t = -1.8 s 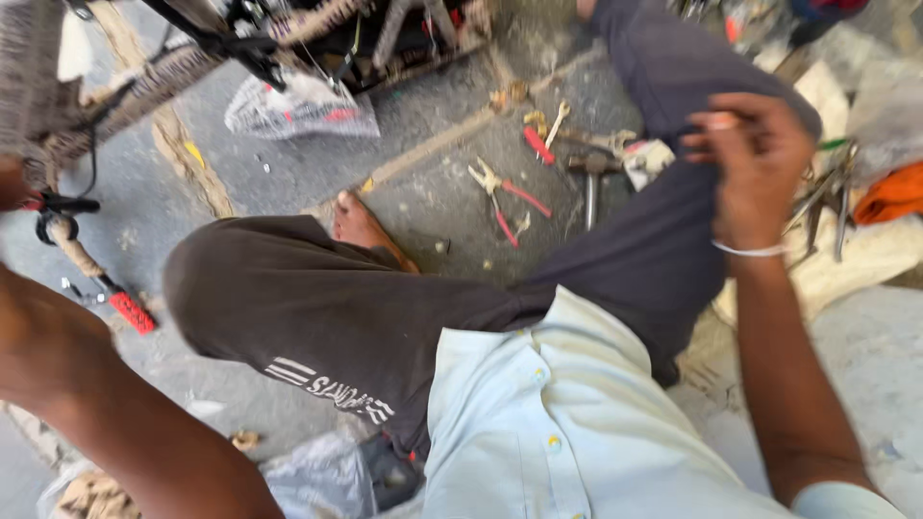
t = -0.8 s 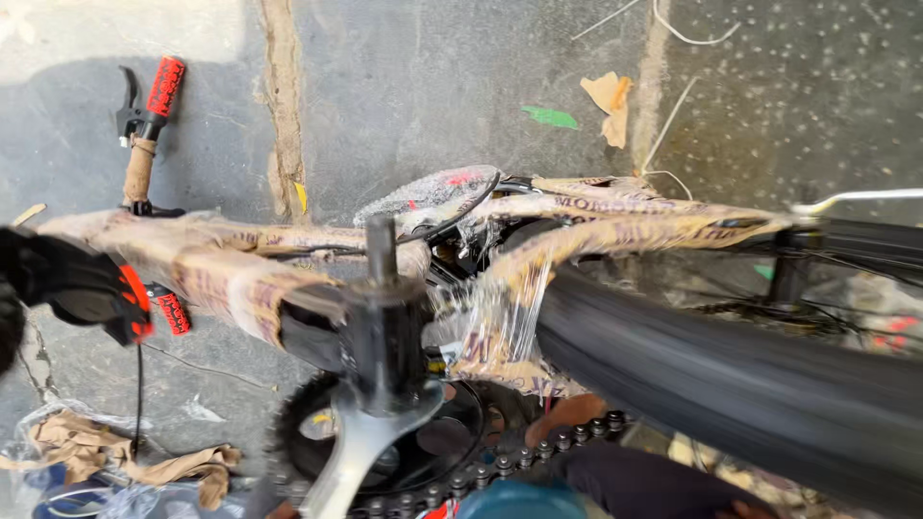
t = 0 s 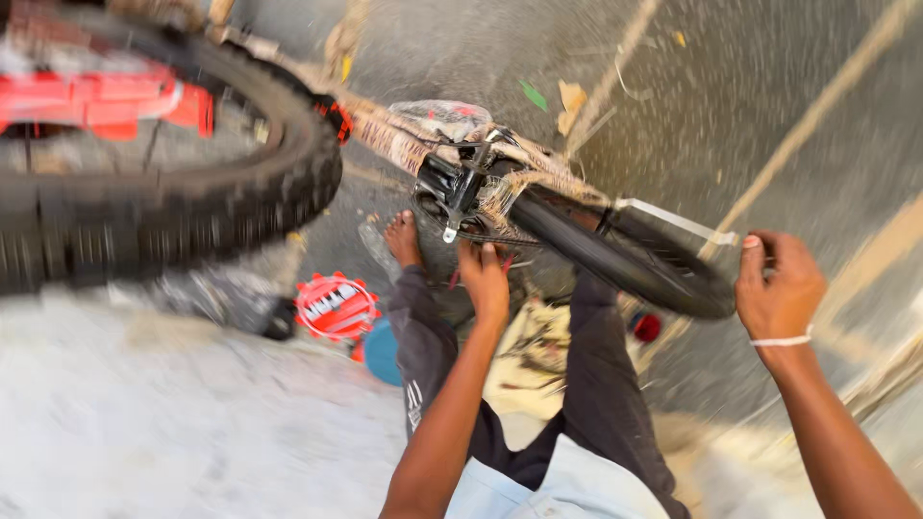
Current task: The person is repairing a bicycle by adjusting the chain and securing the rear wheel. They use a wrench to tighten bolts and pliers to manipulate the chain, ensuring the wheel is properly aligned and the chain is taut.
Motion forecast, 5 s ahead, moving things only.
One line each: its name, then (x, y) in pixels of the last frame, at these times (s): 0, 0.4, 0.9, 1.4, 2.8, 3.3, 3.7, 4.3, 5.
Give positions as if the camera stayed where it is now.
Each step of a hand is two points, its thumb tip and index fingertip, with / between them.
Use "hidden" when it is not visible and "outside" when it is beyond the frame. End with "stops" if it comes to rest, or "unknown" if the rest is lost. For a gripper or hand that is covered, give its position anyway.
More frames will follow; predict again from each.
long silver ring wrench: (681, 222) (674, 193) (796, 157) (775, 307) (799, 212) (731, 189) (675, 193) (676, 196) (621, 158)
bicycle rear wheel: (623, 252) (623, 252) (620, 242) (594, 259) (614, 243) stops
bicycle crank with chainring: (450, 223) (440, 240) (449, 232) (416, 264) (436, 263) (455, 212) stops
bicycle chain: (498, 239) (503, 252) (504, 243) (470, 281) (487, 277) (514, 236) stops
left hand: (485, 249)/(478, 235) (367, 224)/(358, 212) (418, 210)/(411, 195) (425, 224)/(416, 213) (488, 247)/(478, 236) (450, 209)/(466, 209) (539, 238)/(531, 229) (541, 226)/(539, 222) (543, 226)/(542, 219)
right hand: (732, 247)/(739, 244) (685, 234)/(679, 222) (741, 213)/(746, 220) (706, 340)/(726, 326) (753, 254)/(756, 273) (705, 234)/(704, 243) (695, 218)/(686, 202) (679, 221)/(686, 208) (609, 162)/(582, 156)

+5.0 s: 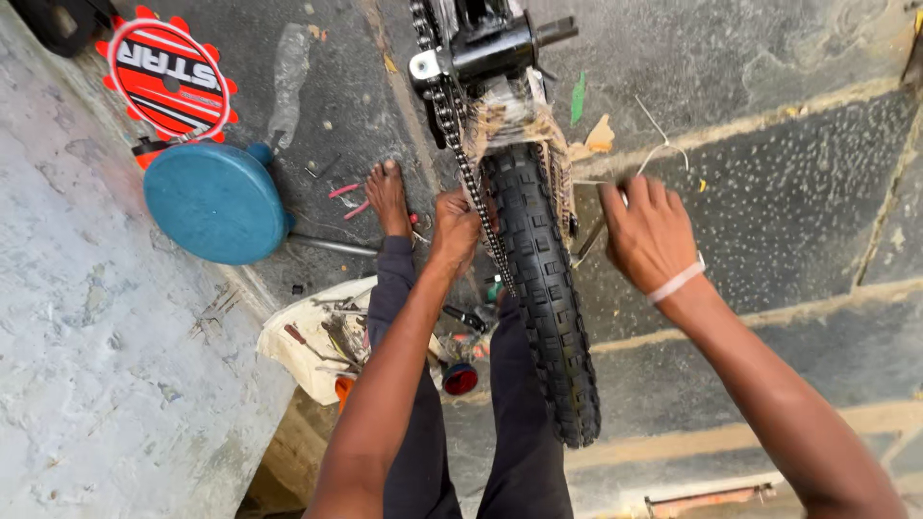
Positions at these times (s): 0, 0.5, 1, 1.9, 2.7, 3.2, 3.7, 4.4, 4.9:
long silver ring wrench: (596, 231) (581, 263) (595, 290) (573, 272) (628, 304) (662, 360) (655, 351) (646, 448) outside
bicycle rear wheel: (545, 294) (545, 294) (545, 294) (545, 294) (545, 294) (538, 308) (539, 300) (533, 300) (537, 312)
bicycle crank with chainring: (436, 66) (436, 66) (436, 66) (436, 66) (427, 95) (436, 80) (438, 80) (437, 87) (432, 79)
bicycle chain: (469, 180) (469, 180) (469, 180) (469, 180) (458, 189) (452, 188) (461, 198) (466, 194) (450, 196)
left hand: (486, 217)/(493, 208) (491, 217)/(492, 217) (478, 220)/(470, 224) (446, 212)/(414, 178) (443, 174)/(440, 164) outside (414, 119)/(428, 132) (361, 113)/(419, 144) outside/(351, 26)
right hand: (619, 215)/(603, 183) (578, 256)/(578, 228) (583, 293)/(589, 320) (573, 276)/(577, 273) (627, 302)/(617, 331) (634, 343)/(617, 366) (633, 366)/(618, 395) (631, 437)/(627, 458) (635, 494)/(635, 514)

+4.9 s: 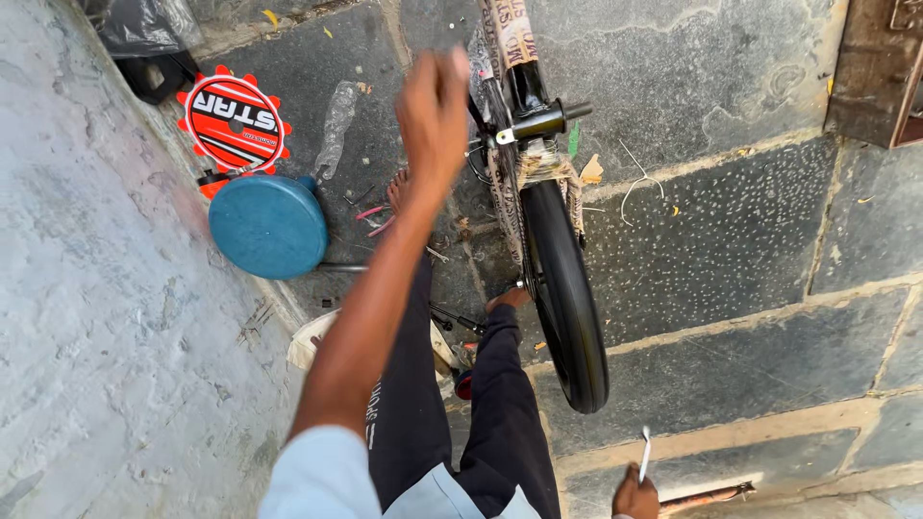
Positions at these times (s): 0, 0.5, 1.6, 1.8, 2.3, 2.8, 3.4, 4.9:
long silver ring wrench: (645, 460) (642, 452) (609, 471) (627, 457) (525, 421) (459, 261) (437, 249) (437, 249)
steel-handled hammer: (348, 267) (348, 267) (348, 267) (348, 267) (348, 267) (381, 275) (416, 288) (599, 444)
left hand: (462, 73)/(450, 100) (465, 114)/(468, 116) (482, 227)/(494, 200) (455, 245)/(463, 213) (395, 378)/(384, 370) (407, 280)/(385, 269) (415, 283)/(417, 278) (471, 145)/(478, 134)
right hand: (634, 445)/(635, 465) (630, 440)/(632, 454) (595, 460)/(598, 480) (610, 451)/(613, 474) (527, 434)/(542, 437) (456, 277)/(464, 282) (438, 334)/(456, 309) (564, 461)/(574, 465)

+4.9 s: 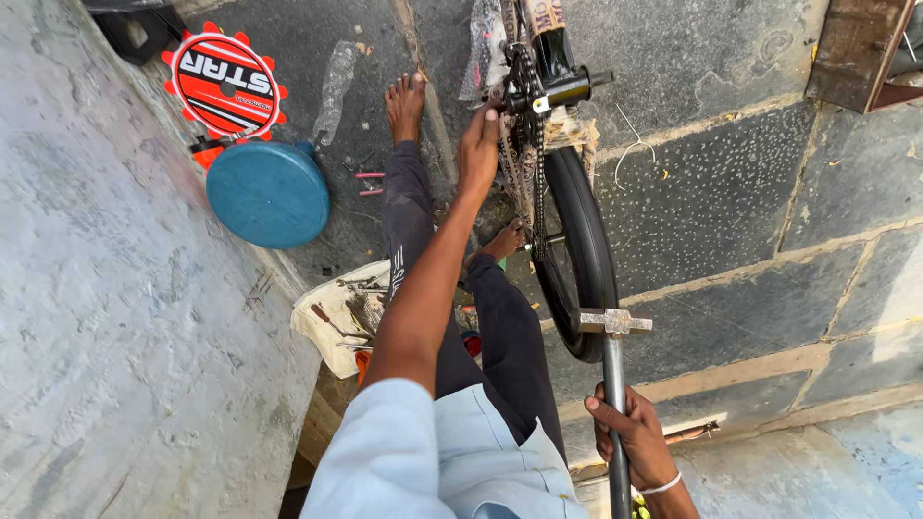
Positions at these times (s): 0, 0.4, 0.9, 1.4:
steel-handled hammer: (614, 383) (608, 377) (596, 372) (686, 242)
bicycle rear wheel: (575, 252) (574, 249) (572, 245) (563, 227)
bicycle crank with chainring: (531, 101) (533, 101) (528, 94) (507, 99)
left hand: (490, 108)/(495, 97) (509, 140)/(501, 136) (495, 42)/(491, 20) outside/(484, 21)
right hand: (589, 398)/(597, 400) (581, 386)/(596, 388) (569, 388)/(579, 389) (640, 269)/(662, 232)

